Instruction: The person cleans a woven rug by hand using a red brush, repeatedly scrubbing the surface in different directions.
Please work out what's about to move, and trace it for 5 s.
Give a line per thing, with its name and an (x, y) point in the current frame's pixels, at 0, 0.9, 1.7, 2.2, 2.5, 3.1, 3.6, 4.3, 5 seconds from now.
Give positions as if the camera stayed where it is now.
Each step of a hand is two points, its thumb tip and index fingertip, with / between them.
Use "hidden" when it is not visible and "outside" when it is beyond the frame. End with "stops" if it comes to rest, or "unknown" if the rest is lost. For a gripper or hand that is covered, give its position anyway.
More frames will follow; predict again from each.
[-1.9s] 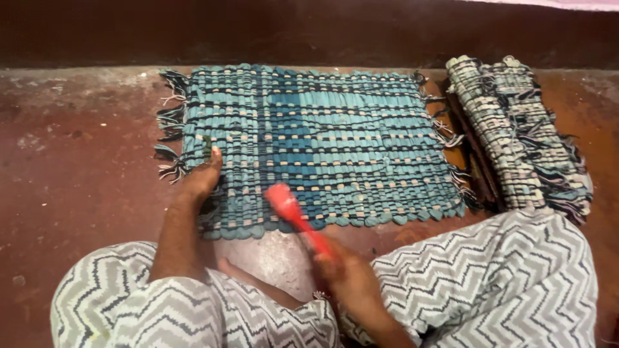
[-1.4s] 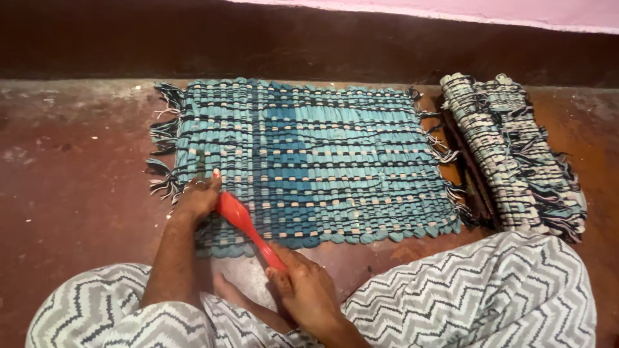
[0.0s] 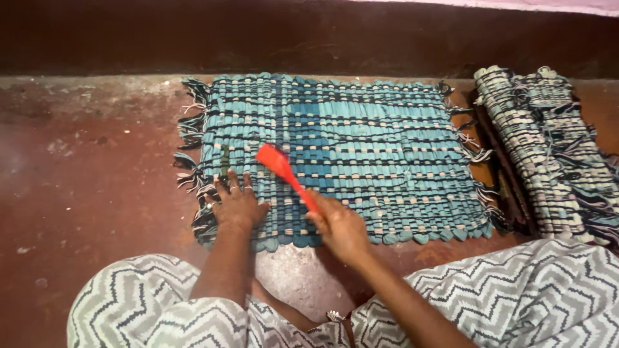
red scrub brush: (292, 180) (386, 147) (361, 127) (375, 113) (392, 107) (452, 110) (451, 104) (462, 131) (465, 147)
left hand: (268, 203)/(243, 170) (298, 223)/(252, 188) (295, 229)/(252, 189) (293, 228)/(252, 186) (295, 232)/(255, 186) (293, 212)/(246, 190) (300, 210)/(241, 180) stops
right hand: (316, 210)/(319, 187) (385, 177)/(393, 163) (354, 156)/(365, 139) (389, 134)/(392, 122) (394, 131)/(401, 120) (442, 124)/(451, 118) (458, 119)/(461, 111) (459, 144)/(466, 135) (456, 165)/(464, 156)

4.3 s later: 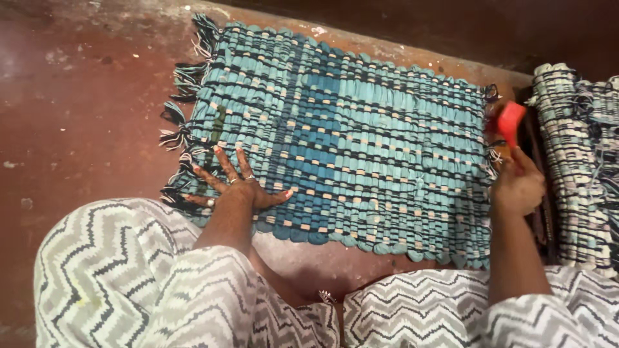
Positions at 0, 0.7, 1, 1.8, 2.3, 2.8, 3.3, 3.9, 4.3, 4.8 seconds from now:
red scrub brush: (511, 138) (510, 160) (380, 147) (426, 167) (339, 167) (342, 150) (442, 162) (407, 163) (208, 116) (361, 116)
right hand: (503, 154)/(514, 145) (491, 179)/(504, 170) (394, 193)/(405, 169) (415, 207)/(433, 193) (361, 209)/(373, 185) (350, 199)/(361, 179) (414, 188)/(436, 179) (388, 187)/(404, 175) (240, 154)/(243, 129) (344, 150)/(361, 135)

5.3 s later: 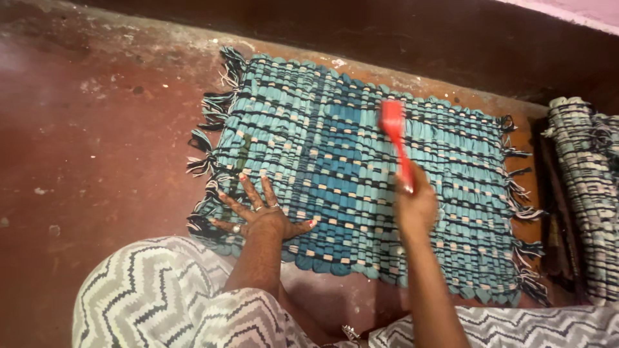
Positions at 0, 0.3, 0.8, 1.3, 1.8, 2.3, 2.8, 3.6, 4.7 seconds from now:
red scrub brush: (399, 145) (351, 103) (424, 132) (333, 93) (540, 149) (544, 165) (270, 140) (302, 176) (447, 163)
right hand: (393, 172)/(407, 160) (343, 139)/(359, 121) (417, 158)/(431, 145) (348, 125)/(354, 107) (509, 159)/(533, 158) (518, 175)/(538, 173) (289, 176)/(294, 153) (331, 218)/(332, 196) (420, 192)/(420, 186)

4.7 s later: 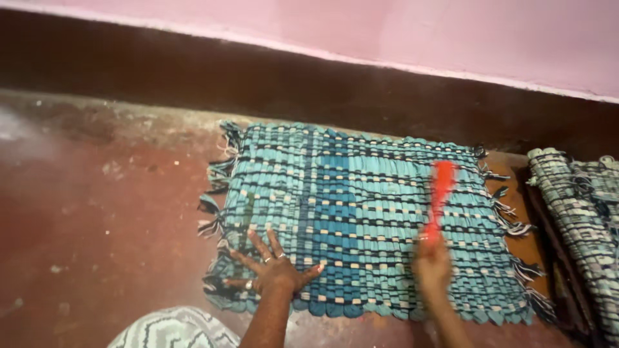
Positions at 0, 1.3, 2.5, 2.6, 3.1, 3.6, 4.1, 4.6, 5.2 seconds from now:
red scrub brush: (437, 205) (397, 239) (364, 234) (422, 234) (373, 243) (382, 224) (460, 213) (520, 230) (503, 226)
left hand: (323, 269)/(266, 227) (266, 255)/(224, 211) (285, 265)/(249, 212) (288, 266)/(255, 211) (316, 267)/(285, 220) (332, 258)/(283, 220) (321, 268)/(284, 228) (312, 261)/(273, 221) (317, 259)/(276, 217)
right hand: (416, 234)/(416, 229) (404, 273)/(413, 257) (396, 267)/(391, 247) (444, 265)/(440, 246) (412, 281)/(403, 263) (412, 267)/(409, 244) (464, 255)/(468, 238) (513, 252)/(520, 239) (503, 251)/(511, 237)

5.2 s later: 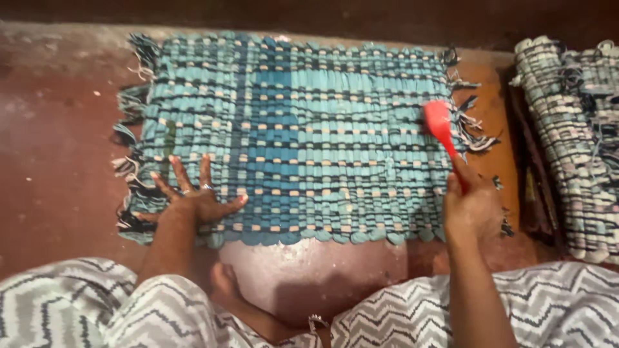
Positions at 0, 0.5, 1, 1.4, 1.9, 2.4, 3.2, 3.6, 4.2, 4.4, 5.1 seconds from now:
red scrub brush: (449, 145) (406, 134) (353, 123) (449, 127) (452, 143) (403, 136) (456, 133) (334, 120) (310, 113) (418, 99) (448, 83)
left hand: (247, 200)/(200, 158) (248, 201)/(203, 158) (249, 202)/(206, 168) (247, 199)/(205, 165) (246, 201)/(204, 156) (251, 200)/(203, 153) (295, 204)/(265, 160) (298, 218)/(265, 163) (297, 222)/(264, 162) stops
right hand: (446, 173)/(457, 156) (437, 158)/(438, 146) (384, 154)/(386, 135) (437, 155)/(448, 144) (456, 173)/(481, 175) (413, 175)/(427, 160) (439, 166)/(460, 152) (360, 160)/(368, 142) (342, 152)/(344, 132) (424, 131)/(442, 122) (452, 112)/(465, 98)

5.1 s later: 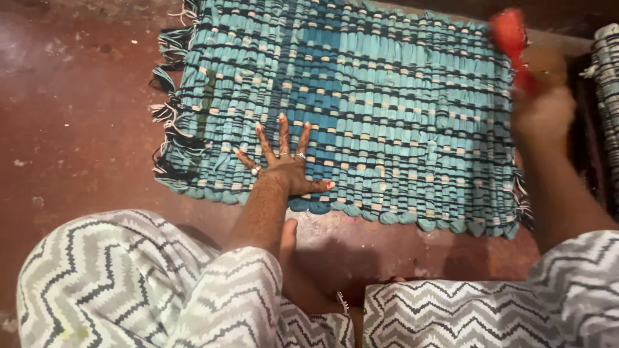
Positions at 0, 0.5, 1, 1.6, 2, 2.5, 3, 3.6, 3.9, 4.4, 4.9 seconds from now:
red scrub brush: (517, 61) (446, 40) (399, 54) (466, 81) (492, 120) (403, 120) (381, 128) (445, 115) (434, 127) (350, 137) (415, 123)
right hand: (515, 94)/(534, 81) (454, 77)/(463, 53) (417, 93)/(422, 73) (469, 125)/(479, 112) (492, 157)/(508, 141) (407, 171)/(419, 147) (401, 178)/(410, 153) (445, 161)/(459, 141) (436, 166)/(452, 149) (363, 192)/(372, 158) (413, 177)/(426, 152)

